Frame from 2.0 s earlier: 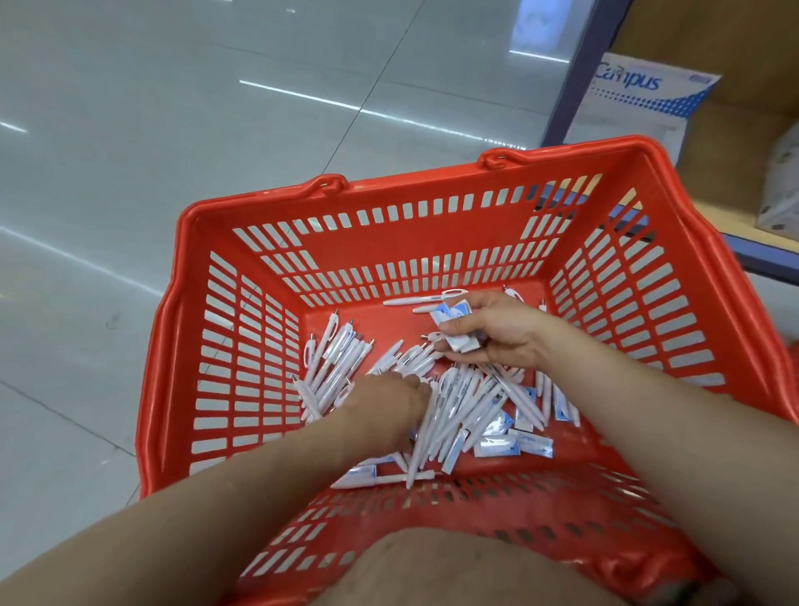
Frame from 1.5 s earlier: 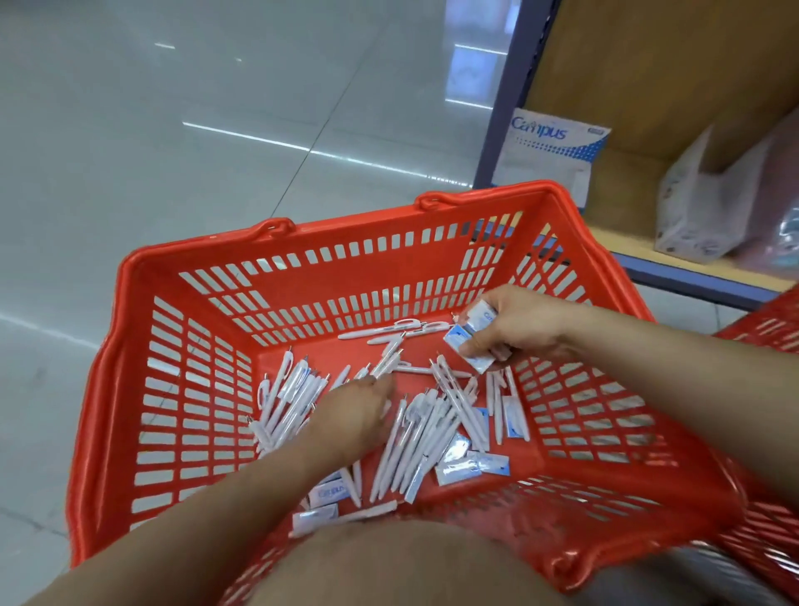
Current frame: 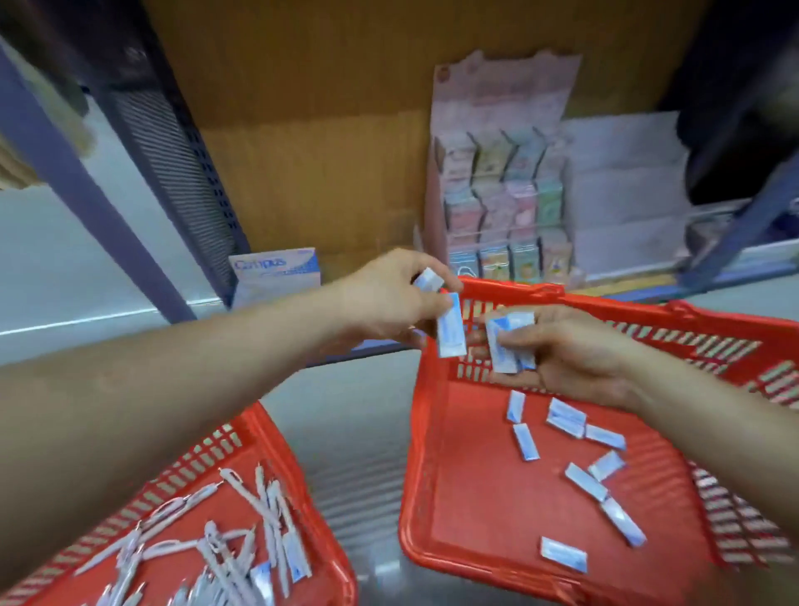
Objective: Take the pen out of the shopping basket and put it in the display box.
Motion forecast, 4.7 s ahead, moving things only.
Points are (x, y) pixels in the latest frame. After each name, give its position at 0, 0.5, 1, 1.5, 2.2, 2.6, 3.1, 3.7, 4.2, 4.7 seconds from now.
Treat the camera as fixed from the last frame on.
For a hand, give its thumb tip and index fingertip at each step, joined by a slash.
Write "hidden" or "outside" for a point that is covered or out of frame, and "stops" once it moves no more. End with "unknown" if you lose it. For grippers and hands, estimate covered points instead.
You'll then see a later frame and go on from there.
bunch of blue and white erasers: (511, 341) (577, 419) hidden hidden hidden hidden hidden hidden hidden hidden
bunch of blue and white erasers: hidden hidden hidden hidden hidden hidden hidden (232, 553) (157, 545) (218, 561)
left hand: (449, 298)/(460, 290) (528, 410)/(525, 381) (184, 412)/(233, 411) outside/(249, 560) outside/(236, 593) outside/(203, 590) outside/(224, 564) outside/(176, 585) (168, 557)/(152, 526) outside
right hand: (490, 345)/(474, 326) (573, 411)/(570, 390) (294, 403)/(273, 403) (228, 575)/(246, 547) (262, 548)/(245, 508) (239, 549)/(211, 495) (230, 540)/(251, 515) (232, 564)/(233, 530) (152, 484)/(114, 544) (182, 556)/(186, 563)

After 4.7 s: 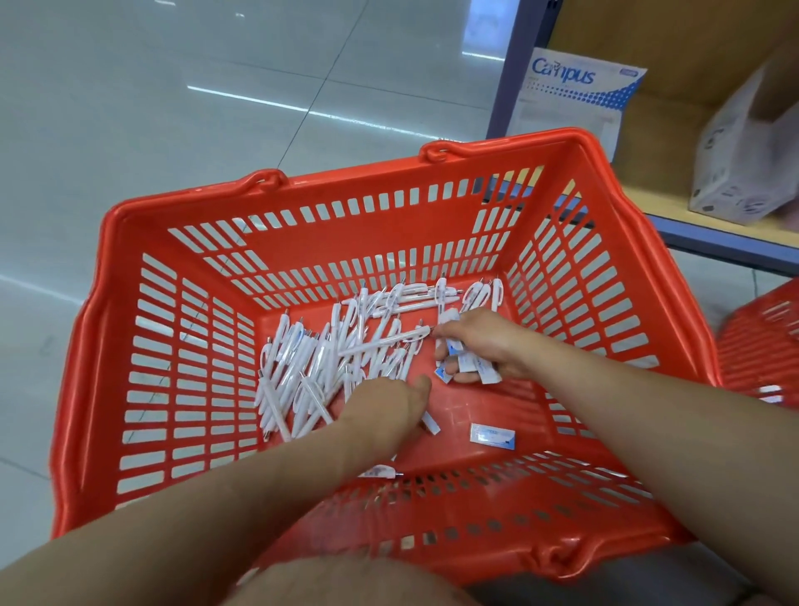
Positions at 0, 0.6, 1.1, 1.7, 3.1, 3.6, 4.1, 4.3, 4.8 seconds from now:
bunch of blue and white erasers: (459, 355) (461, 371) (469, 332) (460, 312) outside hidden hidden hidden hidden
blue and white eraser: (429, 422) (438, 411) (439, 411) (423, 329) outside outside hidden hidden hidden
left hand: (411, 410)/(417, 380) (394, 416)/(431, 386) (437, 408)/(444, 367) (414, 345)/(413, 323) outside outside (314, 427)/(327, 416) (303, 469)/(310, 425) (332, 395)/(324, 383)
right hand: (440, 335)/(433, 342) (465, 377)/(447, 356) (436, 338)/(454, 332) (423, 287)/(423, 280) outside outside (445, 365)/(432, 361) (392, 398)/(348, 377) (386, 393)/(374, 377)

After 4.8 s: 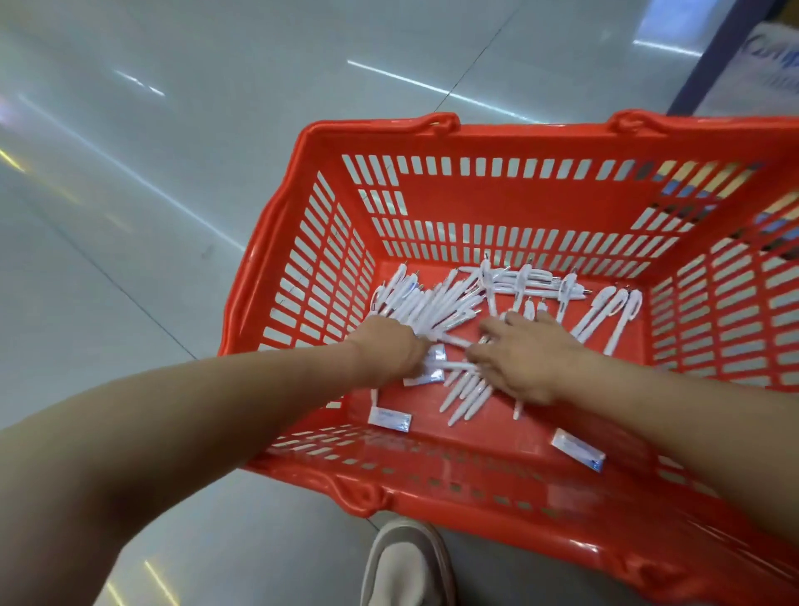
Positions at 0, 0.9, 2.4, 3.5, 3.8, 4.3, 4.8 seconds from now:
blue and white eraser: (578, 450) (578, 450) (578, 450) (561, 349) (533, 347) hidden hidden
bunch of blue and white erasers: (427, 366) (425, 361) (537, 296) (569, 314) (549, 312) (497, 314) (496, 327)
left hand: (422, 354)/(416, 342) (417, 375)/(400, 368) (543, 298)/(556, 284) (422, 321)/(412, 296) (438, 325)/(429, 314) (433, 312)/(445, 302) (409, 316)/(427, 297)
right hand: (476, 366)/(466, 349) (424, 374)/(424, 337) (539, 252)/(516, 276) (539, 327)/(543, 320) (522, 326)/(520, 321) (473, 324)/(493, 296) (482, 343)/(489, 305)

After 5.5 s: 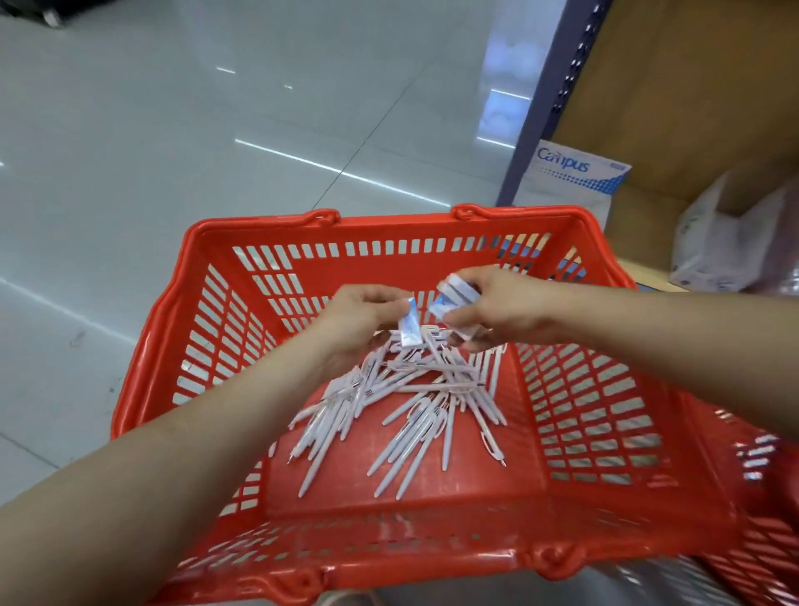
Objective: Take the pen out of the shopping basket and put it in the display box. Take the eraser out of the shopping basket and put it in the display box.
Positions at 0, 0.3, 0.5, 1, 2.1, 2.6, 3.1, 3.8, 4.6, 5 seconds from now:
red shopping basket: (406, 394) (406, 394) (406, 394) (406, 394) (406, 394) (450, 355) (389, 306) (397, 237) (520, 202) (520, 202)
red shopping basket: (755, 500) (755, 500) (755, 500) (755, 500) outside outside outside stops
blue and white Campus display box: (569, 185) (569, 185) (569, 185) (569, 185) (569, 185) (569, 185) (569, 185) (569, 185) (574, 195) (628, 239)
narrow white pen display box: (724, 237) (724, 237) (724, 237) (724, 237) (724, 237) (724, 237) (724, 237) (724, 237) (739, 223) (744, 222)
bunch of blue and white erasers: (454, 304) (585, 249) (749, 242) outside hidden hidden hidden hidden hidden hidden
blue and white eraser: (409, 324) (528, 267) (689, 214) outside hidden hidden hidden hidden hidden hidden
left hand: (410, 311)/(414, 305) (582, 211)/(584, 237) (754, 223)/(727, 218) outside outside (639, 309)/(606, 298) (544, 170)/(511, 182) (575, 194)/(575, 195) (592, 253)/(592, 249) (656, 302)/(649, 298)
right hand: (444, 322)/(439, 308) (574, 277)/(541, 243) (760, 272)/(692, 238) outside outside outside (661, 255)/(625, 254) (659, 211)/(650, 221) (747, 249)/(734, 222) (742, 255)/(723, 221)

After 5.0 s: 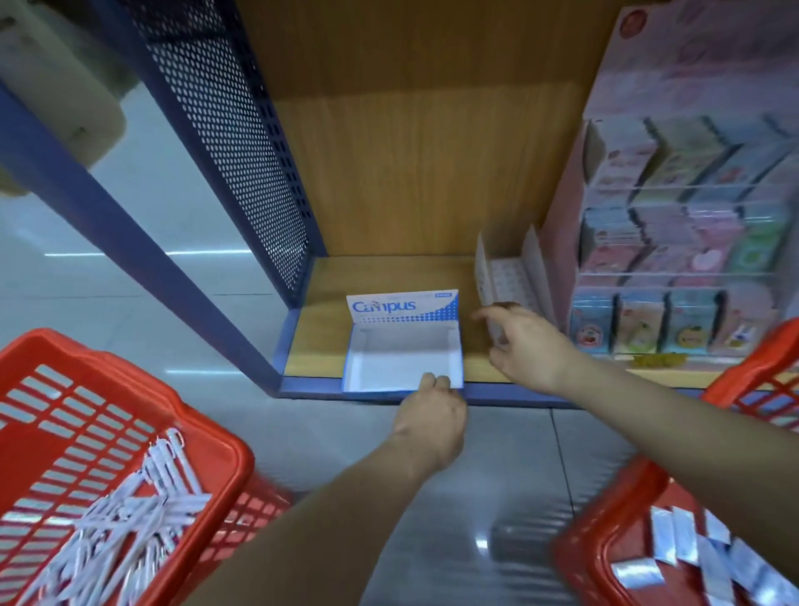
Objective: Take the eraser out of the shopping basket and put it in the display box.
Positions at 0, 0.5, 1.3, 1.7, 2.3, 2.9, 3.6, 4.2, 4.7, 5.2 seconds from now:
red shopping basket: (705, 512) (705, 512) (705, 512) (705, 512) (705, 512) (705, 512) (705, 512) outside outside outside
blue and white Campus display box: (403, 345) (394, 360) (400, 343) stops
bunch of blue and white erasers: hidden hidden hidden hidden hidden outside outside outside (600, 270) (515, 311)
left hand: (445, 417)/(445, 405) (435, 407)/(441, 399) outside (747, 591)/(755, 558) (671, 559)/(705, 547) outside outside (686, 451)/(683, 438) (570, 384)/(579, 365) (497, 340)/(496, 300)
right hand: (494, 351)/(471, 313) (605, 377)/(582, 356) (798, 560)/outside (729, 603)/(766, 527) (739, 605)/(721, 550) outside outside outside (569, 301)/(567, 249) (485, 326)/(478, 297)

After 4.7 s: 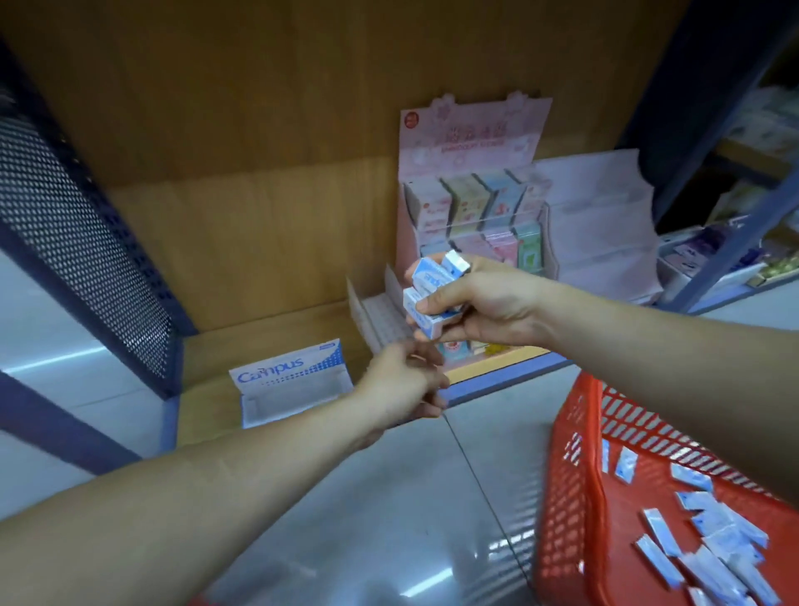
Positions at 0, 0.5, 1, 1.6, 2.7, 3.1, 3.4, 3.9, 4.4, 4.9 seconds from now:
blue and white Campus display box: (293, 387) (293, 387) (293, 387) (295, 410) (301, 420) (320, 418) (318, 415) (323, 413) (315, 409) (315, 409)
bunch of blue and white erasers: (433, 290) (388, 335) (339, 372) (357, 402) (329, 406) (310, 424) (312, 418) (307, 423) (302, 419) (272, 430)
blue and white eraser: hidden hidden (282, 430) (279, 453) (281, 452) (283, 442) (279, 431) (277, 423) hidden hidden
left hand: (441, 378)/(443, 362) (381, 361)/(373, 331) (270, 420)/(265, 428) (266, 453)/(269, 455) (285, 462)/(266, 442) (279, 452)/(271, 433) (274, 441)/(254, 437) (273, 432)/(260, 422) (277, 419)/(283, 412) (254, 411)/(274, 401)
right hand: (421, 317)/(408, 280) (369, 354)/(358, 332) (324, 392)/(322, 377) (339, 420)/(339, 406) (311, 423)/(311, 413) (302, 443)/(294, 431) (300, 438)/(294, 423) (298, 442)/(288, 424) (286, 402)/(285, 407) (279, 423)/(263, 398)

